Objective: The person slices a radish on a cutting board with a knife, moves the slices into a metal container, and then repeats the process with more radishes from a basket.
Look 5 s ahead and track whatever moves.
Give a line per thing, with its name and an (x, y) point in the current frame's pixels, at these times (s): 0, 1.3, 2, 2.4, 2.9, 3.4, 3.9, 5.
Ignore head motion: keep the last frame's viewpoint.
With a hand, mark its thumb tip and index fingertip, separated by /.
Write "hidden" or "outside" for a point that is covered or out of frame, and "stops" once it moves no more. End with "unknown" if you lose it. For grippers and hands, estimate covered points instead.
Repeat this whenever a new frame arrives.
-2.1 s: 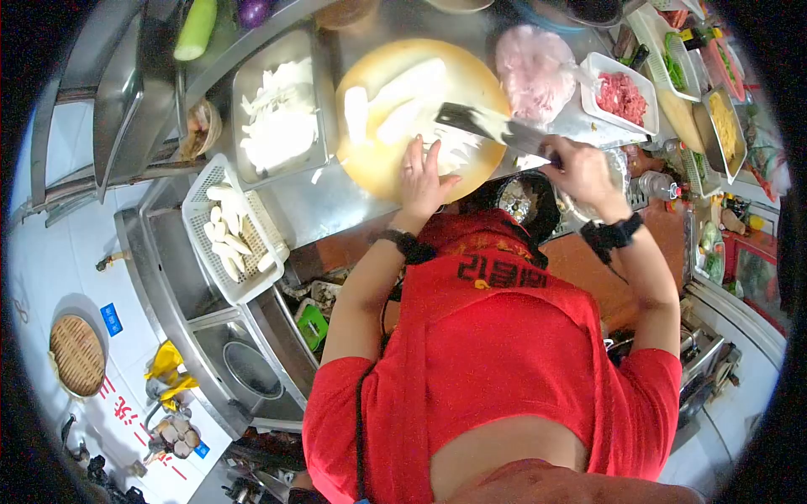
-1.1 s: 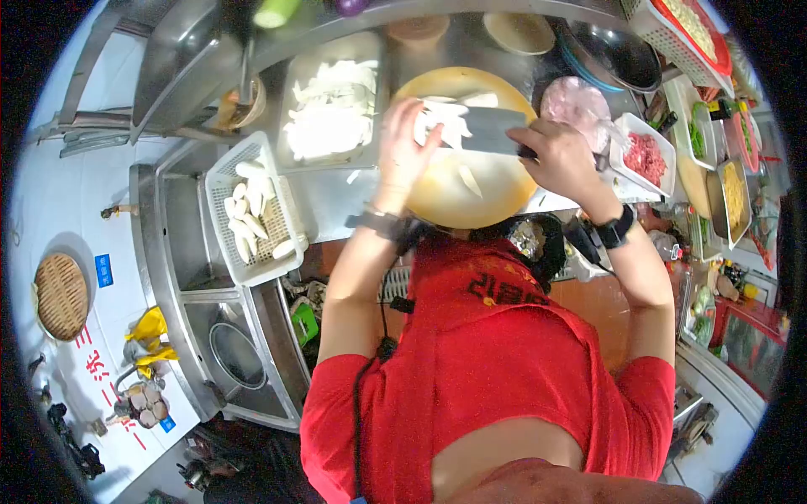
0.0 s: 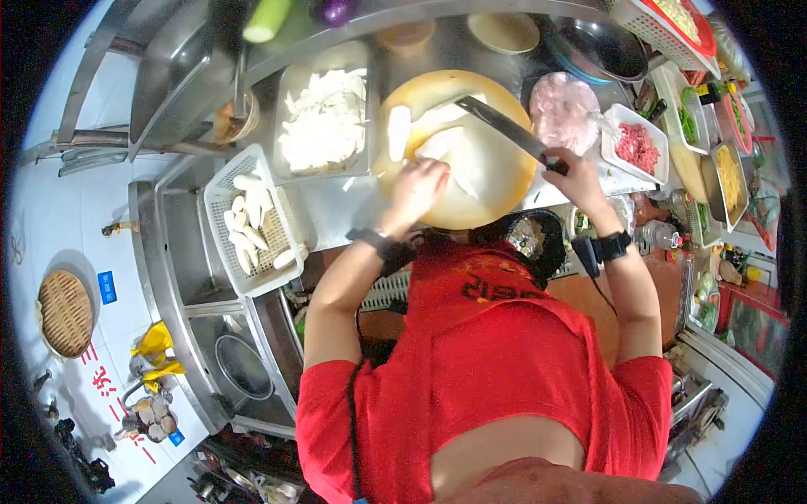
steel cleaver: (507, 130) (503, 181) (502, 170) (484, 192) (500, 173) (513, 176) (508, 172) (519, 172)
handful of peeled radish pieces: hidden hidden (253, 223) (246, 231) (402, 174) (420, 131) (424, 149) (424, 149)
left hand: (444, 177)/(443, 172) (356, 175)/(349, 162) (267, 225)/(247, 236) (258, 235)/(245, 241) (406, 190)/(404, 161) (449, 156)/(452, 127) (394, 202)/(391, 196) (251, 217)/(231, 197)
right hand: (548, 172)/(548, 150) (536, 218)/(539, 213) (531, 210)/(531, 204) (520, 224)/(517, 215) (530, 207)/(535, 204) (538, 214)/(542, 211) (536, 205)/(540, 205) (540, 206)/(546, 207)

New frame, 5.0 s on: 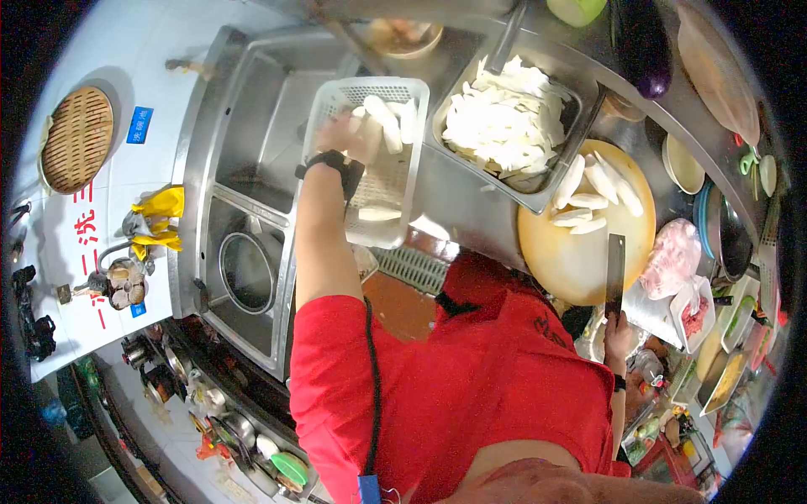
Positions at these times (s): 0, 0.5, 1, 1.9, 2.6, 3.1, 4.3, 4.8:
steel cleaver: (615, 276) (616, 271) (596, 274) (615, 292) (602, 277) (592, 288) stops
short peeled radish piece: (378, 213) (378, 213) (378, 213) (378, 213) (378, 213) (375, 190) (580, 258) (576, 260)
handful of peeled radish pieces: (343, 129) (351, 134) (359, 121) (572, 185) (578, 205) stops
left hand: (360, 146)/(347, 109) (364, 145)/(353, 113) (385, 146)/(374, 104) (582, 241)/(608, 220) (428, 212)/(429, 201) (378, 197)/(363, 190) (569, 267)/(574, 262) (567, 267)/(571, 261)
right hand: (612, 314)/(614, 315) (612, 311)/(612, 312) (604, 315)/(608, 310) (613, 330)/(615, 333) (604, 319)/(607, 318) (600, 326)/(604, 319) (598, 325)/(601, 328) (604, 327)/(609, 328)

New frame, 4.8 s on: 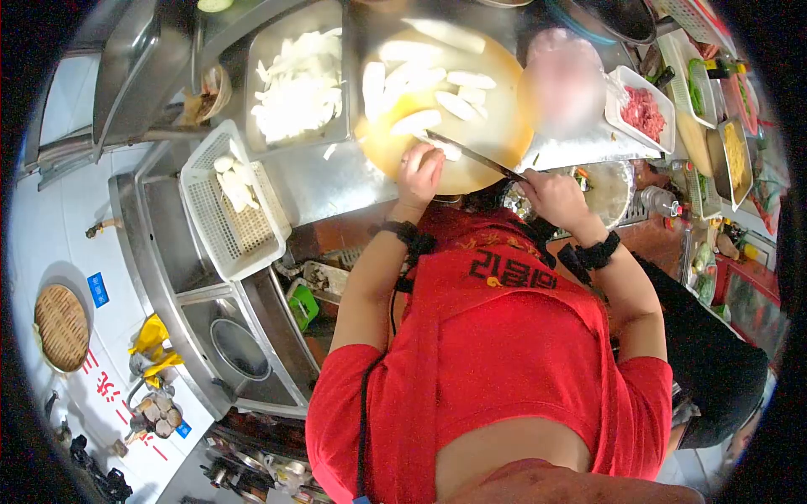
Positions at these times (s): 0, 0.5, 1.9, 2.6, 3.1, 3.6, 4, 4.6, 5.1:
steel cleaver: (475, 155) (457, 150) (484, 153) (480, 152) (469, 152) (472, 151) (471, 151) (483, 145) (480, 154)
right hand: (522, 187)/(532, 183) (499, 178)/(506, 172) (523, 186)/(528, 172) (520, 184)/(531, 181) (508, 184)/(517, 177) (510, 182)/(519, 174) (508, 184)/(518, 179) (519, 179)/(526, 170) (516, 188)/(523, 179)

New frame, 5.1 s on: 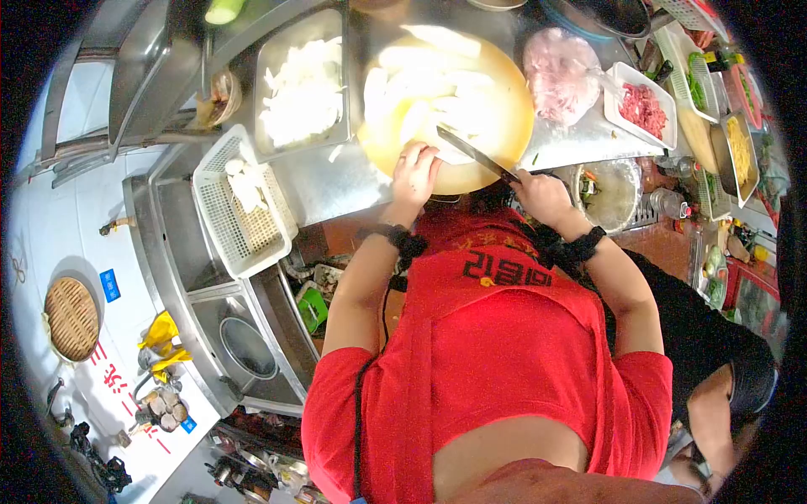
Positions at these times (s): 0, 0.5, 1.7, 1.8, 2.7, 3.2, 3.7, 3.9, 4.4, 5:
steel cleaver: (478, 154) (468, 157) (468, 152) (467, 152) (458, 154) (465, 150) (453, 153) (465, 152) (459, 153) (467, 158)
right hand: (514, 187)/(521, 178) (505, 188)/(515, 184) (506, 181)/(516, 181) (504, 181)/(515, 182) (494, 181)/(505, 175) (500, 180)/(508, 174) (487, 180)/(500, 180) (501, 184)/(510, 177) (495, 182)/(503, 173) (506, 189)/(515, 182)

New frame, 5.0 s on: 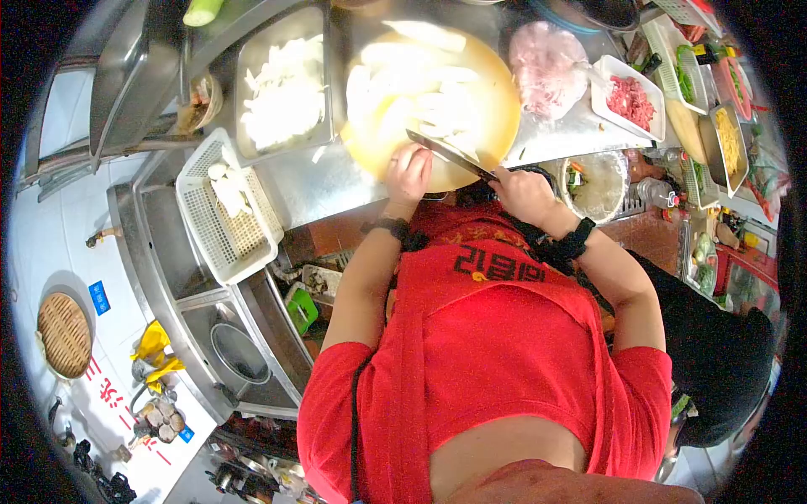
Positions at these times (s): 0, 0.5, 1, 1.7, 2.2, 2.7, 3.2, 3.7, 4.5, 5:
steel cleaver: (453, 155) (435, 147) (452, 173) (469, 139) (466, 149) (447, 147) (440, 148) (439, 150) (461, 140) (459, 141)
peeled radish chunk: hidden hidden hidden (403, 161) (423, 159) (427, 158) (426, 158) (425, 158) (423, 154) (430, 150)
left hand: (429, 157)/(427, 153) (430, 156)/(427, 152) (421, 116)/(424, 107) (384, 164)/(390, 151) (421, 167)/(421, 153) (425, 166)/(421, 159) (413, 170)/(420, 160) (415, 167)/(417, 162) (428, 167)/(431, 160) (418, 160)/(415, 148)
right hand: (493, 186)/(502, 178) (476, 178)/(480, 170) (498, 193)/(502, 183) (507, 177)/(509, 174) (500, 183)/(495, 167) (492, 176)/(491, 167) (487, 171)/(480, 151) (489, 177)/(480, 155) (499, 166)/(505, 155) (497, 171)/(505, 162)

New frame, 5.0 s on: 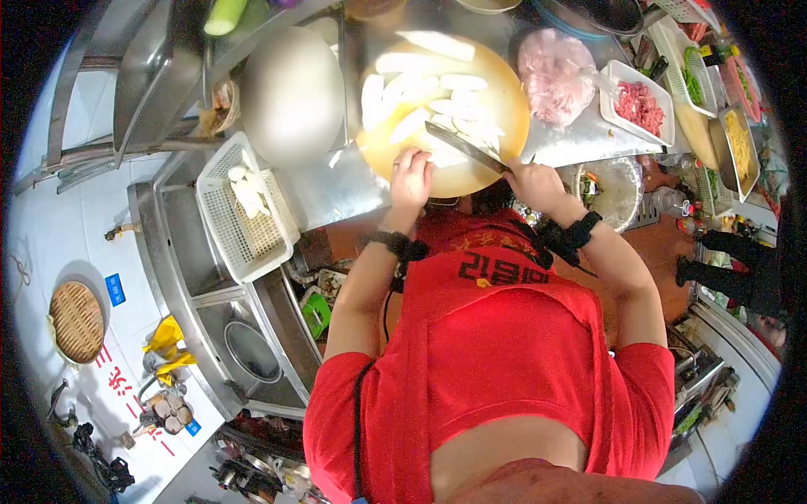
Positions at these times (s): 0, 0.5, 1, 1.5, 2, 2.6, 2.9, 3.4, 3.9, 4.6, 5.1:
steel cleaver: (469, 147) (452, 153) (454, 153) (444, 154) (444, 152) (439, 154) (442, 155) (436, 154) (436, 155) (439, 157) (446, 160)
right hand: (507, 176)/(515, 168) (494, 177)/(496, 164) (496, 178)/(498, 166) (487, 179)/(488, 166) (486, 175)/(488, 163) (480, 182)/(486, 170) (484, 183)/(487, 174) (479, 178)/(484, 169) (477, 179)/(480, 172) (477, 183)/(484, 172) (489, 185)/(490, 169)

